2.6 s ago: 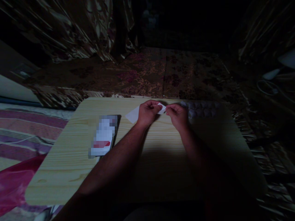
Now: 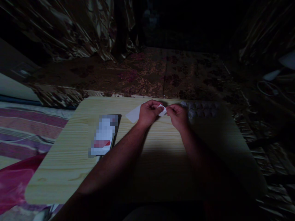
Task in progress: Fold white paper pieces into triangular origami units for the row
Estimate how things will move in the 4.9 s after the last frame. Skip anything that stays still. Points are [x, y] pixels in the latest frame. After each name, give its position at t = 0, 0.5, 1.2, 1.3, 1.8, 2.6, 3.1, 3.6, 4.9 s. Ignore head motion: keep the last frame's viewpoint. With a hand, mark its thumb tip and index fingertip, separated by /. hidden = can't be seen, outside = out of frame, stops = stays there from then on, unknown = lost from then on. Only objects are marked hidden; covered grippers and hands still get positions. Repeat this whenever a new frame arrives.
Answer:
left hand: [166, 108]/[162, 105] [166, 108]/[162, 106] [167, 108]/[162, 106] [167, 109]/[162, 106] [165, 108]/[161, 108] [166, 108]/[161, 107] [166, 108]/[161, 109] [165, 109]/[161, 109] [166, 111]/[163, 112]

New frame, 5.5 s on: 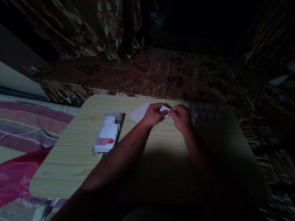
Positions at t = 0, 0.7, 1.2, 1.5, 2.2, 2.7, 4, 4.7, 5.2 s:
small folded white paper: [165, 110] [166, 110] [167, 110] [167, 107] [165, 109] [166, 108] [171, 108] [168, 111] [166, 107]
left hand: [170, 112]/[166, 113] [171, 111]/[167, 113] [172, 110]/[167, 112] [172, 112]/[168, 111] [170, 112]/[166, 113] [170, 111]/[167, 111] [170, 111]/[166, 104] [168, 106]/[166, 105] [173, 115]/[169, 104]
right hand: [170, 111]/[170, 112] [171, 110]/[171, 112] [172, 110]/[172, 111] [173, 109]/[173, 111] [170, 111]/[170, 113] [170, 110]/[171, 113] [174, 107]/[175, 109] [168, 110]/[170, 107] [171, 107]/[172, 109]

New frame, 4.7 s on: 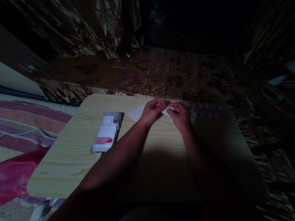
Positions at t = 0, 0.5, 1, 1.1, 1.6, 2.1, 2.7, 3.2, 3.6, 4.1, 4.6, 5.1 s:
left hand: [167, 105]/[165, 104] [172, 114]/[168, 103] [168, 107]/[164, 106] [168, 108]/[165, 107] [169, 108]/[169, 104] [169, 111]/[168, 107] [167, 110]/[167, 105] [165, 109]/[166, 107] [168, 110]/[165, 107] stops
right hand: [167, 109]/[169, 106] [170, 106]/[171, 108] [167, 109]/[170, 108] [167, 109]/[170, 107] [173, 104]/[174, 108] [171, 106]/[173, 106] [171, 109]/[169, 106] [173, 111]/[172, 111] [173, 111]/[172, 111] [168, 111]/[172, 105] stops

